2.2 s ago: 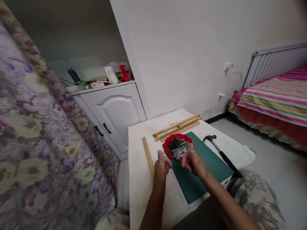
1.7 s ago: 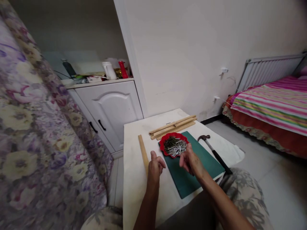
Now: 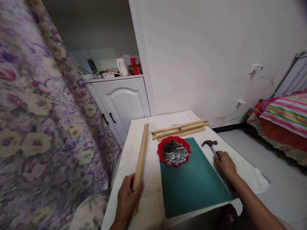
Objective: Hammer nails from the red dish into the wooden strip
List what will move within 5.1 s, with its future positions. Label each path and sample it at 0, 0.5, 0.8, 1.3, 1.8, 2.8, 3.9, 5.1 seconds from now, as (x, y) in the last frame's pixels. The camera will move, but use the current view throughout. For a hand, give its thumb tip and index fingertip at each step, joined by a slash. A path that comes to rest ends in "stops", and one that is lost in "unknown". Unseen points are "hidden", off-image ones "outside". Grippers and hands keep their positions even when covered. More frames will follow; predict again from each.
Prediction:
wooden strip with rows of holes: (141, 162) (173, 189) (175, 185) (175, 182) (171, 183) (173, 183) (168, 178) (174, 187)
left hand: (140, 181)/(138, 176) (156, 201)/(164, 192) (153, 193)/(160, 184) (161, 193)/(163, 180) (162, 190)/(164, 180) (181, 157)/(183, 158) (182, 171)/(185, 171) (183, 187)/(186, 181)
right hand: (216, 157)/(215, 153) (223, 167)/(218, 158) (223, 176)/(217, 166) (219, 180)/(211, 171) (216, 180)/(208, 171) (222, 165)/(221, 163) (208, 164)/(205, 163) (214, 181)/(212, 176)

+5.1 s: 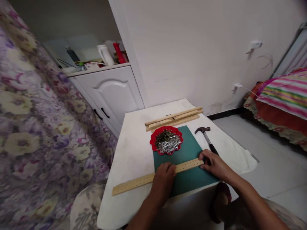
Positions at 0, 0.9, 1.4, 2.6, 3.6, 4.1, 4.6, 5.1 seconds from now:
wooden strip with rows of holes: (161, 176) (165, 168) stops
claw hammer with black handle: (212, 146) (210, 145) (214, 144) (214, 154) (216, 162) (214, 160) (221, 158) (216, 167)
small silver nail: hidden hidden (182, 147) (198, 157) (194, 157) hidden hidden hidden
left hand: (173, 174)/(176, 168) (172, 146)/(173, 148) (179, 152)/(182, 153) (199, 158)/(201, 161) (194, 157)/(196, 161) (193, 154)/(195, 157) stops
right hand: (203, 166)/(201, 161) (211, 148)/(212, 145) (213, 143)/(211, 142) (203, 154)/(206, 154) (205, 161)/(207, 159) (204, 159)/(204, 157) (216, 155)/(213, 155) (210, 161)/(208, 163)

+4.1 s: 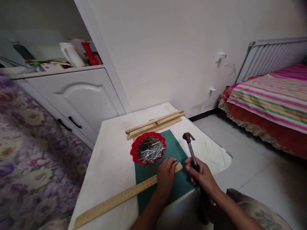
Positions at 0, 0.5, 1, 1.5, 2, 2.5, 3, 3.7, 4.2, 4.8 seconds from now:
claw hammer with black handle: (196, 165) (202, 163) (198, 173) (190, 169) (192, 174) (189, 177) (189, 177) (196, 163) (193, 162) (193, 162)
left hand: (177, 162)/(179, 164) (177, 162)/(179, 165) (177, 163)/(178, 166) (172, 160)/(174, 162) (171, 161)/(173, 164) (171, 161)/(173, 165) (171, 162)/(173, 165) (162, 167)/(165, 164) (157, 154)/(156, 156) (154, 155)/(154, 157)
right hand: (187, 166)/(187, 163) (197, 160)/(194, 161) (192, 168)/(190, 169) (185, 162)/(183, 162) (189, 171)/(182, 168) (185, 174)/(179, 170) (184, 175)/(179, 170) (191, 159)/(187, 156) (189, 159)/(186, 157) (188, 159)/(186, 157)

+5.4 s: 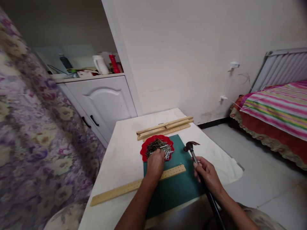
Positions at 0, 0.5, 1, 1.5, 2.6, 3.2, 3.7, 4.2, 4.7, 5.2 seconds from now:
claw hammer with black handle: (199, 167) (198, 168) (201, 172) (200, 173) (205, 171) (203, 185) (203, 183) (206, 170) (205, 168) (204, 167)
small silver nail: hidden (174, 158) (193, 173) (179, 168) (182, 167) hidden hidden (186, 166) stops
left hand: (165, 157)/(164, 158) (170, 161)/(171, 164) (190, 177)/(189, 176) (180, 171)/(180, 172) (181, 168)/(183, 170) (179, 170)/(181, 174) (180, 169)/(181, 174) (178, 173)/(180, 171) (168, 176)/(174, 174) (160, 160)/(159, 161)
right hand: (194, 162)/(192, 160) (191, 164)/(191, 160) (196, 169)/(196, 166) (194, 169)/(194, 167) (201, 169)/(198, 167) (199, 184)/(201, 188) (199, 183)/(200, 188) (202, 166)/(199, 166) (202, 166)/(198, 165) (201, 165)/(197, 164)

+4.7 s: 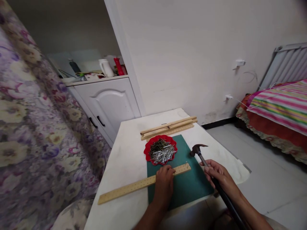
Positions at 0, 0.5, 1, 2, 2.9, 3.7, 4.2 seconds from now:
claw hammer with black handle: (208, 168) (208, 167) (203, 166) (204, 171) (209, 170) (208, 170) (203, 177)
small silver nail: hidden hidden hidden (192, 170) (185, 161) (186, 162) hidden
left hand: (171, 176)/(177, 173) (163, 159)/(163, 161) (162, 158)/(163, 161) (191, 171)/(192, 173) (184, 161)/(187, 165) stops
right hand: (205, 166)/(201, 165) (204, 165)/(201, 164) (199, 163)/(197, 162) (197, 167)/(198, 164) (203, 165)/(203, 163) (202, 166)/(202, 165) (199, 174)/(200, 178)

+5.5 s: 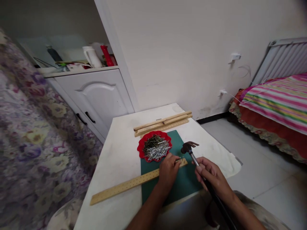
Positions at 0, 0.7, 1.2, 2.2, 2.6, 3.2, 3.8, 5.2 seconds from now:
claw hammer with black handle: (200, 169) (199, 168) (198, 168) (201, 169) (197, 173) (202, 168) (203, 169) (202, 179)
small silver nail: hidden hidden hidden (189, 167) (184, 165) (179, 161) (179, 161) hidden
left hand: (179, 162)/(181, 161) (156, 151)/(158, 150) (157, 150)/(158, 152) (184, 164)/(182, 166) (185, 174)/(189, 178) (181, 162)/(182, 164) (181, 161)/(182, 163) (180, 163)/(181, 166)
right hand: (198, 165)/(196, 167) (197, 166)/(196, 170) (197, 166)/(195, 169) (194, 167)/(194, 162) (190, 171)/(190, 166) (196, 165)/(196, 161) (196, 166)/(196, 162) (196, 177)/(197, 179)

